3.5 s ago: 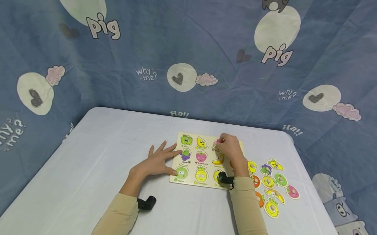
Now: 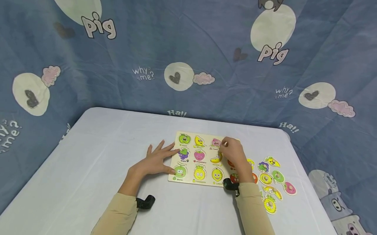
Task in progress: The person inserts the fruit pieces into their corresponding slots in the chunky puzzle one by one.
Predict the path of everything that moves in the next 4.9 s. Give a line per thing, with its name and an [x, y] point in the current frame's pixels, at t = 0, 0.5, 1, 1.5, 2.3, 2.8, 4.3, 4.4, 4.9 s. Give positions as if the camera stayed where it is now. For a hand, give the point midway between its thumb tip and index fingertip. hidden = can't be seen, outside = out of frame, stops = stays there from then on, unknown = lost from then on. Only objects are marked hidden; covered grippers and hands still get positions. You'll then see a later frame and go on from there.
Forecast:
right hand: [215, 146] [219, 147] [223, 149] [229, 152] [237, 154] [241, 159] stops

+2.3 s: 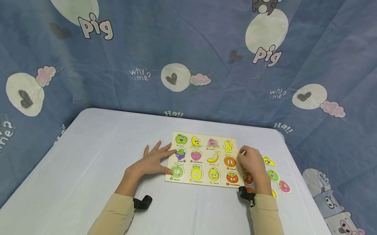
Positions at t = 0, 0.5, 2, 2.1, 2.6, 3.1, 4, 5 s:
yellow pear puzzle piece: [246, 163] [246, 163] [246, 163] [245, 163] [245, 161] [244, 159] [241, 157] [233, 150]
right hand: [233, 154] [237, 159] [239, 162] [239, 162] [239, 161] [238, 159] [235, 155] [228, 150]

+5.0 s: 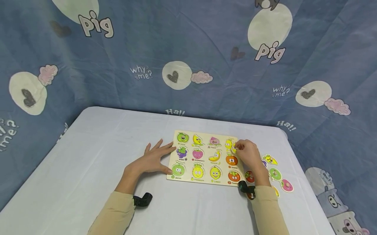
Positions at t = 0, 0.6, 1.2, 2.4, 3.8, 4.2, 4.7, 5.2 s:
right hand: [230, 148] [227, 145] [224, 143] [223, 143] [242, 146] [247, 148] [253, 149] [256, 150]

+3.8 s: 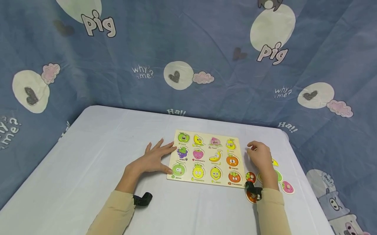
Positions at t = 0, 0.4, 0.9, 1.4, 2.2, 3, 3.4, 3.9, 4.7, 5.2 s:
yellow mango puzzle piece: [274, 163] [274, 163] [274, 163] [274, 163] [274, 163] [272, 161] [271, 160] [269, 158] [259, 155] [248, 150]
right hand: [242, 147] [247, 149] [254, 150] [257, 151] [265, 155] [268, 161] [268, 160] [264, 157] [254, 153] [244, 148]

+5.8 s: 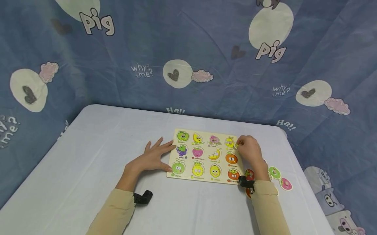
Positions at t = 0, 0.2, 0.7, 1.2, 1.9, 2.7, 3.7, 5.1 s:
yellow mango puzzle piece: [237, 145] [235, 144] [231, 143] [226, 143] [217, 143] [208, 141] [200, 139] [197, 139]
right hand: [233, 144] [230, 144] [225, 143] [220, 142] [212, 141] [202, 140] [194, 141] [190, 139]

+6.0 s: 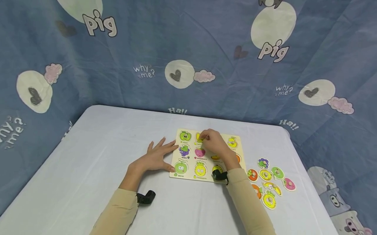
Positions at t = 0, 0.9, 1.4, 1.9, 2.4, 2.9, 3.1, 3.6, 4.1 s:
right hand: [196, 139] [203, 140] [210, 141] [216, 142] [223, 144] [235, 145] [238, 145] [246, 147] [251, 151]

